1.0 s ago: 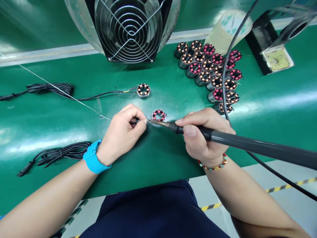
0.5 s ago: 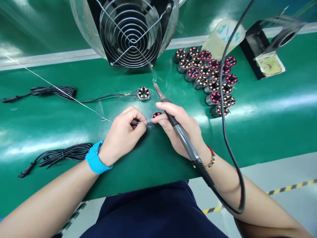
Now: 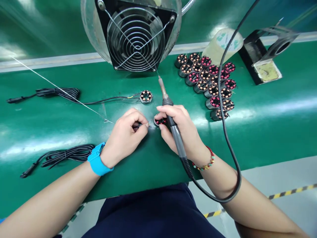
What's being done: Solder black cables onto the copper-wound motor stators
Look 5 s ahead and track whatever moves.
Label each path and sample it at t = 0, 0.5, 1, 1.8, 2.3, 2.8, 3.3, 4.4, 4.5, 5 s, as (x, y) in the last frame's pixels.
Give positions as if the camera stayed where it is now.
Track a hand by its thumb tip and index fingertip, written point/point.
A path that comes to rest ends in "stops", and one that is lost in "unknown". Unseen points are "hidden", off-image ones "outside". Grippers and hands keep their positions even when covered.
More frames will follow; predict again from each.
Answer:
soldering iron: (174, 130) (175, 129) (213, 136) (189, 133) (166, 127) (167, 129) (170, 128) (169, 127) (168, 127) (211, 139)
thin silver solder wire: (67, 93) (68, 94) (69, 96) (69, 96) (62, 91) (51, 93) (60, 89) (67, 94) (68, 93) (72, 96)
right hand: (163, 124)/(154, 111) (162, 123)/(153, 109) (185, 129)/(177, 126) (167, 121)/(163, 102) (155, 121)/(146, 109) (155, 125)/(148, 114) (156, 126)/(151, 111) (156, 122)/(148, 111) (155, 122)/(147, 110) (177, 123)/(178, 118)

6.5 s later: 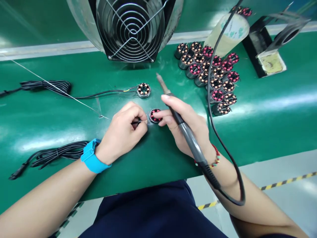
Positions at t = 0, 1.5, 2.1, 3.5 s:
soldering iron: (187, 134) (164, 128) (166, 125) (194, 117)
pink-wound motor stator: (156, 116) (154, 124) (154, 125) (144, 102)
bundled black power cable: (58, 152) (48, 157) (44, 158) (34, 162)
thin silver solder wire: (62, 91) (35, 90) (31, 87) outside
left hand: (141, 121)/(145, 124) (146, 121)/(143, 125) (144, 121)/(141, 126) (144, 101)/(138, 87)
right hand: (164, 116)/(157, 98) (153, 128)/(143, 112) (157, 119)/(146, 106) (177, 111)/(177, 91)

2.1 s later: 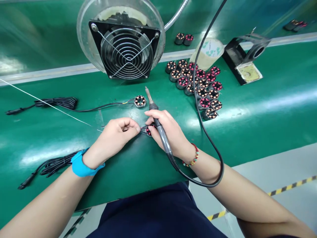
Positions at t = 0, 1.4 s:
soldering iron: (161, 131) (182, 123)
pink-wound motor stator: (150, 132) (141, 112)
bundled black power cable: (58, 163) (49, 167)
thin silver solder wire: (52, 106) outside
left hand: (142, 128)/(139, 133) (141, 111)/(136, 100)
right hand: (152, 126)/(143, 116) (168, 119)/(166, 103)

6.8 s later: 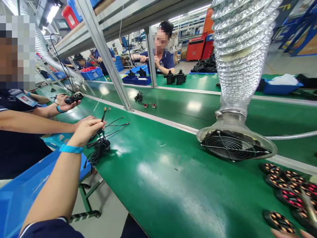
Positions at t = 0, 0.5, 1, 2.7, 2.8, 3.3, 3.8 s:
bundled black power cable: (101, 145) (109, 146) (110, 141) (158, 157) stops
bundled black power cable: hidden hidden hidden (145, 186) (145, 186) (162, 196) (163, 206)
bundled black power cable: hidden hidden hidden hidden (137, 179) (175, 212) (148, 207)
thin silver solder wire: (97, 104) (106, 120) (119, 128) hidden (145, 138) (159, 137) (136, 148)
left hand: (106, 122)/(105, 127) (128, 130)/(125, 127) (137, 143)/(137, 145) unknown

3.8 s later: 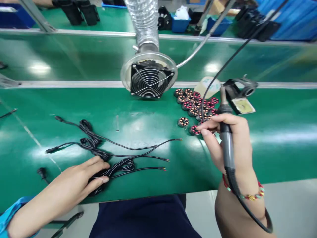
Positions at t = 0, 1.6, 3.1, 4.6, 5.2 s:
soldering iron: (226, 139) (186, 168) (207, 155) (172, 133) (166, 135)
bundled black power cable: (88, 130) (88, 130) (88, 133) (82, 133) (87, 130)
bundled black power cable: (119, 167) hidden (99, 164) stops
bundled black power cable: (99, 182) hidden (93, 179) stops
copper-wound motor stator: (183, 122) (183, 122) (183, 122) (163, 127) (157, 131)
thin silver solder wire: (32, 138) hidden outside (76, 84) (70, 83)
right hand: (203, 129)/(211, 119) (170, 158)/(168, 152) (191, 146)/(191, 139) (170, 129)/(162, 122) (157, 135)/(157, 124)

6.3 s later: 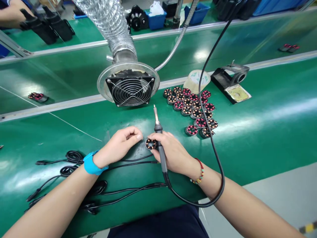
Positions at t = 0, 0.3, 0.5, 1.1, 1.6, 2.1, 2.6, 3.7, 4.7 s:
soldering iron: (161, 148) (163, 146) (163, 147) (172, 145) (170, 147) (169, 146) (169, 148) (188, 151) (169, 151)
copper-wound motor stator: (151, 143) (152, 142) (153, 141) (155, 137) (155, 137) (155, 137) (155, 137) (155, 137) (152, 139)
thin silver solder wire: (57, 117) (57, 120) (58, 118) (52, 124) (54, 123) (62, 124) (56, 133) (74, 135) (74, 134)
left hand: (142, 135)/(140, 141) (145, 140)/(143, 146) (143, 138)/(142, 144) (145, 144)/(142, 146) (145, 145)/(144, 149) (147, 145)/(140, 158) (147, 145)/(144, 151) (143, 139)/(141, 145) (142, 139)/(142, 144)
right hand: (153, 147)/(148, 140) (153, 146)/(149, 138) (155, 145)/(150, 135) (158, 143)/(157, 127) (153, 145)/(158, 129) (151, 148)/(159, 129) (153, 143)/(156, 129) (166, 143)/(163, 145) (154, 139)/(148, 128)

